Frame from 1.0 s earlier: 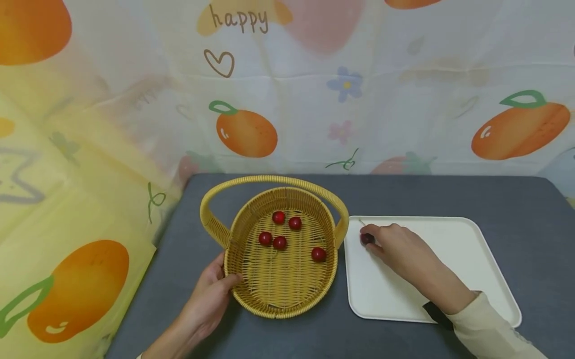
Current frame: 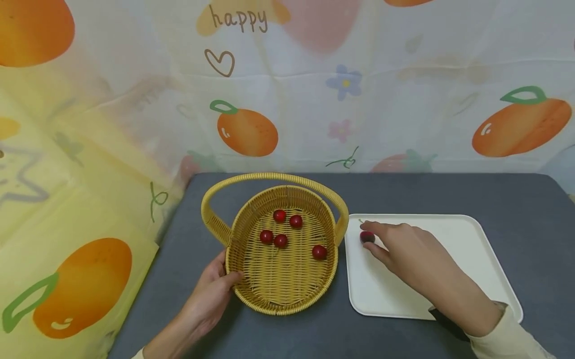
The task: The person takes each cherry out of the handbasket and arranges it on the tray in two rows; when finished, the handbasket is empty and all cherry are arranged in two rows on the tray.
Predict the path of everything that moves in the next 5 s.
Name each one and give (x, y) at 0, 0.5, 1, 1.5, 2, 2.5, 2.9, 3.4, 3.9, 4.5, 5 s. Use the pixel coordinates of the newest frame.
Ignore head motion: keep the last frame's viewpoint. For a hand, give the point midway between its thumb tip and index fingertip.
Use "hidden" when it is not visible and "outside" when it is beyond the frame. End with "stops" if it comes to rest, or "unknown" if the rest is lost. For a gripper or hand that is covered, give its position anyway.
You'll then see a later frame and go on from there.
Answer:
red cherry: (319, 252) (319, 252) hidden hidden hidden hidden hidden (406, 221) (396, 231) (389, 235) (386, 235)
right hand: (358, 239) (314, 262) (299, 251) (306, 258) (306, 256) (303, 253) (342, 248) (399, 231) (392, 238) (385, 240) (382, 238)

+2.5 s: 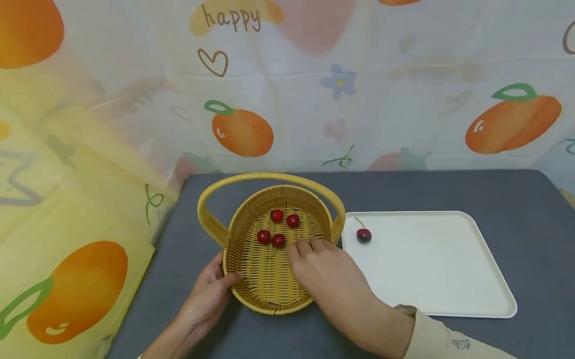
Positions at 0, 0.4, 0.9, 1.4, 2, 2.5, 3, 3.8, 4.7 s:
red cherry: hidden hidden (402, 219) (393, 229) (386, 233) stops
right hand: (301, 253) (339, 248) (395, 229) (389, 236) (382, 238) (379, 236) (376, 235) (373, 222) (278, 234)

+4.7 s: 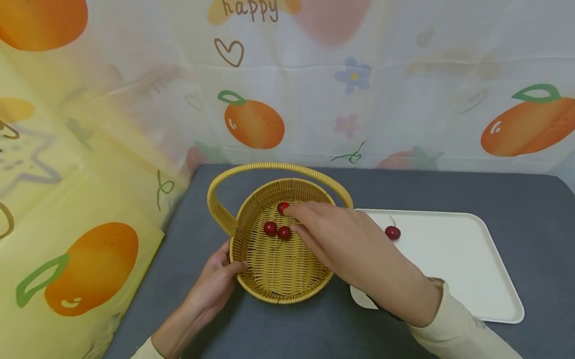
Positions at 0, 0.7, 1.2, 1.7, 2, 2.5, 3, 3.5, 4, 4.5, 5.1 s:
red cherry: (270, 228) (270, 228) hidden hidden hidden hidden hidden (359, 260) (427, 239) (424, 234) (419, 233)
right hand: (285, 224) (263, 212) (258, 218) (253, 224) (253, 229) (254, 235) (264, 257) (353, 262) (422, 245) (416, 236) (410, 237)

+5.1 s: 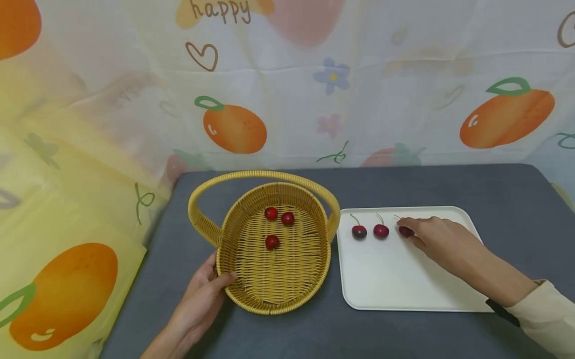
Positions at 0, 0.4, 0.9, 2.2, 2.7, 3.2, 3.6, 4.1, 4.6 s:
red cherry: (272, 242) (272, 242) (272, 242) (272, 242) hidden hidden hidden hidden (250, 247)
right hand: (398, 235) (400, 235) (400, 231) (275, 258) (246, 232) (261, 237) (260, 240) (260, 240) (247, 243)

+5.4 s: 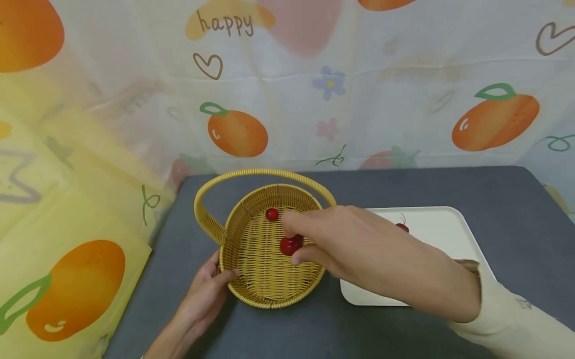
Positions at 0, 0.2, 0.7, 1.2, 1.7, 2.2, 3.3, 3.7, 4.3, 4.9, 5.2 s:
red cherry: (290, 244) (339, 226) (427, 207) (432, 221) (425, 223) (423, 226) (420, 229) stops
right hand: (291, 256) (336, 239) (415, 213) (419, 230) (413, 235) (411, 236) (405, 220) (371, 230) (284, 245) (246, 224) (255, 220)

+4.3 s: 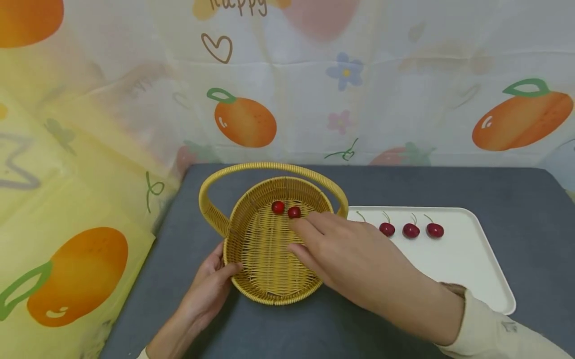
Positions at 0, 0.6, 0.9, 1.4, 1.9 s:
right hand: (291, 242) (252, 218) (261, 214) (277, 210) (282, 211)

